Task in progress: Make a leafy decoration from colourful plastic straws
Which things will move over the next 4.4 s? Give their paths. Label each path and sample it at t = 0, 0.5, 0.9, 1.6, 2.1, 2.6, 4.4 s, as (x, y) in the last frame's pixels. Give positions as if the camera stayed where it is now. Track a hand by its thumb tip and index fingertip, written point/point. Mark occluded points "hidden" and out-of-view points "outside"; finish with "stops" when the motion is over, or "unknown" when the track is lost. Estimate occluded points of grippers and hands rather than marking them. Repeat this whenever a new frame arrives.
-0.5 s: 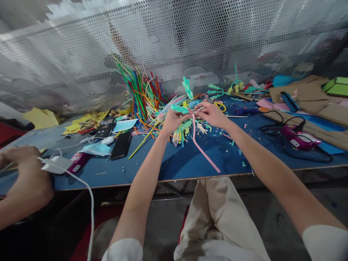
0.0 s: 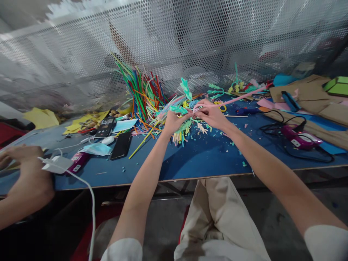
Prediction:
green leafy sprig with pink-wrapped stem: (192, 112) (193, 111) (193, 113) (193, 111) (194, 111) (194, 111) (206, 128)
right hand: (193, 114)/(195, 112) (193, 113)/(195, 109) (191, 119)/(196, 106) (196, 112)/(194, 111) (197, 105)/(198, 109) (195, 109)/(198, 109) (163, 126)/(161, 130)

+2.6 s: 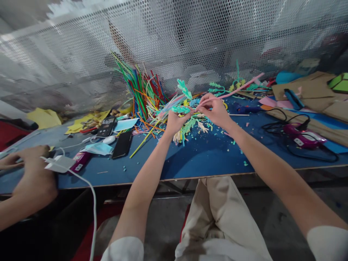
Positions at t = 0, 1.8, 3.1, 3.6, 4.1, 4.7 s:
green leafy sprig with pink-wrapped stem: (194, 110) (206, 127) (213, 126) (198, 110) (182, 106) (177, 106)
right hand: (196, 108)/(199, 108) (163, 125)/(161, 129) (161, 88)/(171, 99) (207, 96)/(205, 107) (200, 107)/(201, 92) (195, 115)/(206, 97)

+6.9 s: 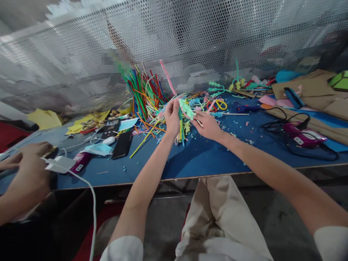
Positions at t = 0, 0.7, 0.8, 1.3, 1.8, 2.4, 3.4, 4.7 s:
green leafy sprig with pink-wrapped stem: (181, 104) (180, 104) (180, 105) (190, 108) (197, 111) (215, 138) (182, 100) (168, 103)
left hand: (177, 100)/(180, 101) (177, 101)/(178, 103) (179, 103)/(180, 105) (190, 111)/(191, 111) (198, 114)/(198, 115) (217, 143)/(215, 143) (181, 99)/(181, 103) (164, 98)/(166, 98)
right hand: (191, 120)/(188, 122) (189, 124)/(188, 125) (187, 126)/(189, 128) (185, 93)/(193, 93) (183, 68)/(203, 70) (187, 74)/(202, 87) (206, 111)/(209, 115) (211, 118)/(205, 114)

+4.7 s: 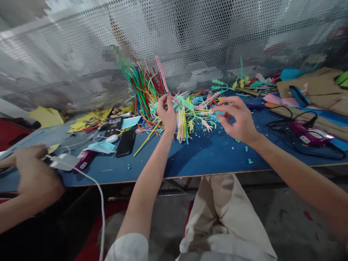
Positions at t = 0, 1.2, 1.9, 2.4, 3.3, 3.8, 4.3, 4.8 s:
green leafy sprig with pink-wrapped stem: (174, 100) (188, 105) (193, 104) (194, 106) (199, 108) (200, 105) (197, 104) (195, 106)
left hand: (169, 95)/(171, 95) (185, 100)/(187, 100) (192, 103)/(195, 101) (194, 104)/(196, 102) (202, 112)/(198, 96) (199, 108)/(202, 102) (196, 104)/(198, 106) (194, 104)/(195, 106)
right hand: (219, 116)/(212, 111) (201, 114)/(205, 107) (207, 103)/(211, 107) (204, 111)/(199, 109) (204, 109)/(201, 110) (207, 107)/(204, 113) (202, 111)/(198, 112) (200, 112)/(198, 110)

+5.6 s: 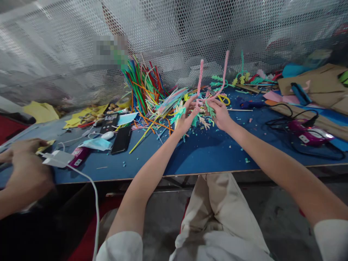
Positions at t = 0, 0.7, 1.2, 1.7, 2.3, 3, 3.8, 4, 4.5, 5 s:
green leafy sprig with pink-wrapped stem: (198, 102) (197, 104) (197, 105) (187, 106) (188, 103) (200, 105) (201, 105) (201, 106) (205, 103) (199, 104)
left hand: (199, 108)/(199, 98) (195, 105)/(196, 105) (196, 106)/(195, 109) (181, 97)/(183, 102) (185, 101)/(183, 103) (198, 110)/(199, 110) (199, 109)/(200, 109) (200, 109)/(199, 110) (190, 103)/(185, 95) (197, 103)/(193, 105)
right hand: (206, 100)/(205, 104) (200, 105)/(199, 107) (206, 100)/(204, 102) (197, 112)/(195, 110) (198, 107)/(197, 108) (209, 93)/(207, 91) (202, 106)/(200, 108) (201, 107)/(200, 109) (208, 100)/(207, 103) (201, 105)/(200, 106)

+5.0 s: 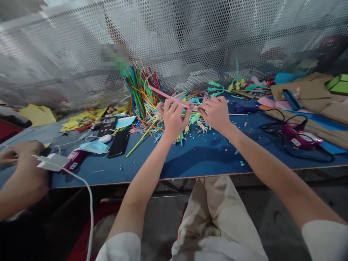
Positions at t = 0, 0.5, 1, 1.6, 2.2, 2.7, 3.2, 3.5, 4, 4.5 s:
green leafy sprig with pink-wrapped stem: (196, 108) (189, 112) (206, 97) (205, 99) (204, 101) (197, 107) (193, 112) stops
left hand: (194, 108)/(190, 109) (161, 91)/(167, 97) (178, 102)/(180, 106) (174, 98)/(178, 102) (164, 100)/(185, 111) (190, 106)/(190, 108) (196, 113)/(190, 115) stops
right hand: (198, 109)/(197, 110) (194, 113)/(195, 116) (208, 98)/(206, 103) (206, 100)/(205, 105) (205, 101)/(203, 106) (200, 106)/(199, 109) (195, 111)/(195, 114) (194, 112)/(196, 117) (194, 114)/(198, 119) (190, 119)/(195, 119)

